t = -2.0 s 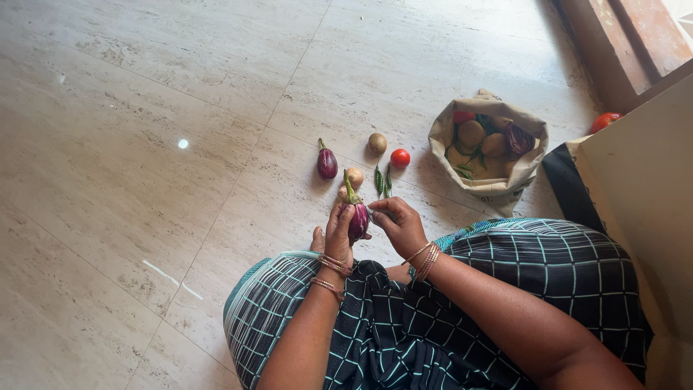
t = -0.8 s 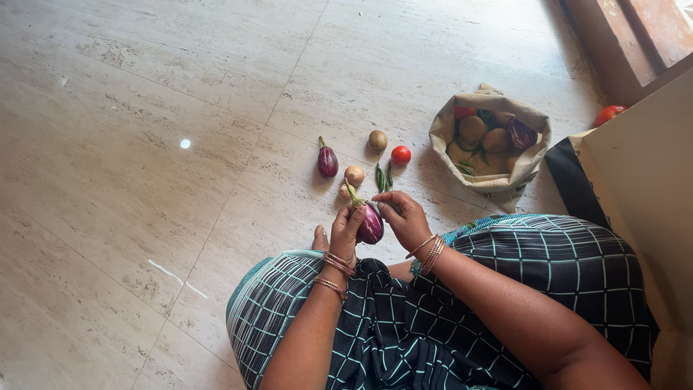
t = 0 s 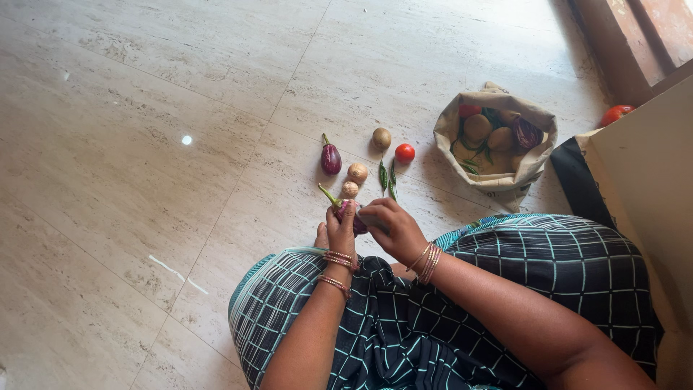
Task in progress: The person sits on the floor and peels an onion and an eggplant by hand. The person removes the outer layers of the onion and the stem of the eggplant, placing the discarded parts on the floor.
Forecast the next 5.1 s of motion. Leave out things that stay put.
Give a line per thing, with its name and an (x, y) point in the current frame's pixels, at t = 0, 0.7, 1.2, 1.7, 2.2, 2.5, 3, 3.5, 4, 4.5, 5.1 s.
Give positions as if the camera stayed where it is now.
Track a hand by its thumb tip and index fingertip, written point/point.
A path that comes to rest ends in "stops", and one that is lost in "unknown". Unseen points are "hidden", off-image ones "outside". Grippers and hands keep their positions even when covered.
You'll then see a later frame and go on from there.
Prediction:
small grey scraping tool: (375, 203) (364, 207) (362, 208) (358, 224) (358, 217) (365, 209) (361, 221) (354, 225) (357, 221) (365, 212) (376, 203)
left hand: (349, 203)/(349, 201) (348, 203)/(358, 203) (343, 200)/(355, 196) (324, 200)/(338, 197) (336, 200)/(347, 205) (346, 202)/(357, 203) (332, 199)/(346, 199) (328, 196)/(339, 199) (331, 196)/(338, 197) (341, 200)/(346, 199) (353, 202)/(359, 200)
right hand: (369, 229)/(364, 213) (376, 221)/(361, 209) (375, 223)/(362, 209) (368, 234)/(353, 229) (370, 224)/(357, 217) (374, 213)/(365, 209) (369, 226)/(360, 219) (368, 232)/(355, 227) (367, 229)/(358, 222) (372, 220)/(363, 211) (381, 209)/(374, 199)

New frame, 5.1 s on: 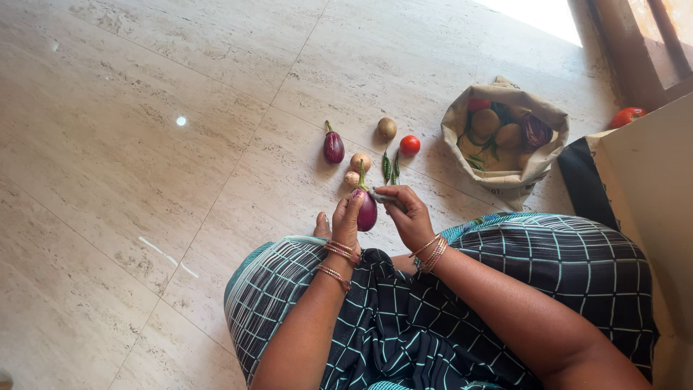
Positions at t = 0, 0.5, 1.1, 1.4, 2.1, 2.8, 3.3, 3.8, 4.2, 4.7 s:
purple striped eggplant with green stem: (365, 210) (363, 207) (359, 210) (359, 208) (350, 203) (349, 206) (352, 206) (364, 211) (356, 212) (350, 210)
small grey scraping tool: (380, 197) (382, 194) (372, 202) (367, 207) (362, 215) (362, 217) (364, 214) (377, 200) (369, 212) (366, 221)
left hand: (356, 195)/(361, 193) (346, 194)/(356, 189) (344, 194)/(352, 191) (344, 192)/(354, 192) (335, 186)/(345, 189) (334, 190)/(345, 193) (338, 189)/(347, 193) (352, 193)/(362, 192) (339, 194)/(349, 192) (330, 189)/(342, 190)
right hand: (385, 204)/(378, 193) (390, 201)/(380, 190) (383, 208)/(371, 203) (382, 213)/(368, 208) (376, 220)/(362, 216) (374, 225)/(361, 219) (375, 222)/(364, 216) (382, 209)/(375, 196) (378, 215)/(368, 209) (376, 228)/(364, 221)

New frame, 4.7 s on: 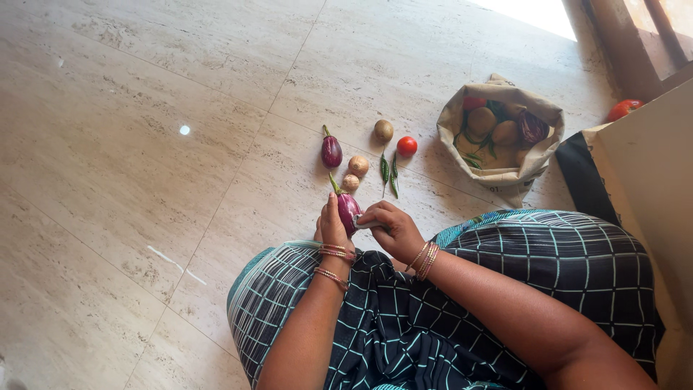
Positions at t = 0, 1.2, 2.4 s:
purple striped eggplant with green stem: (349, 212) (359, 217) (342, 225)
small grey scraping tool: (364, 223) (373, 207) hidden
left hand: (328, 193)/(340, 193) (345, 196)/(353, 196) (321, 217)/(316, 217)
right hand: (374, 229)/(361, 224) (376, 217)/(368, 202) (378, 262)/(366, 255)

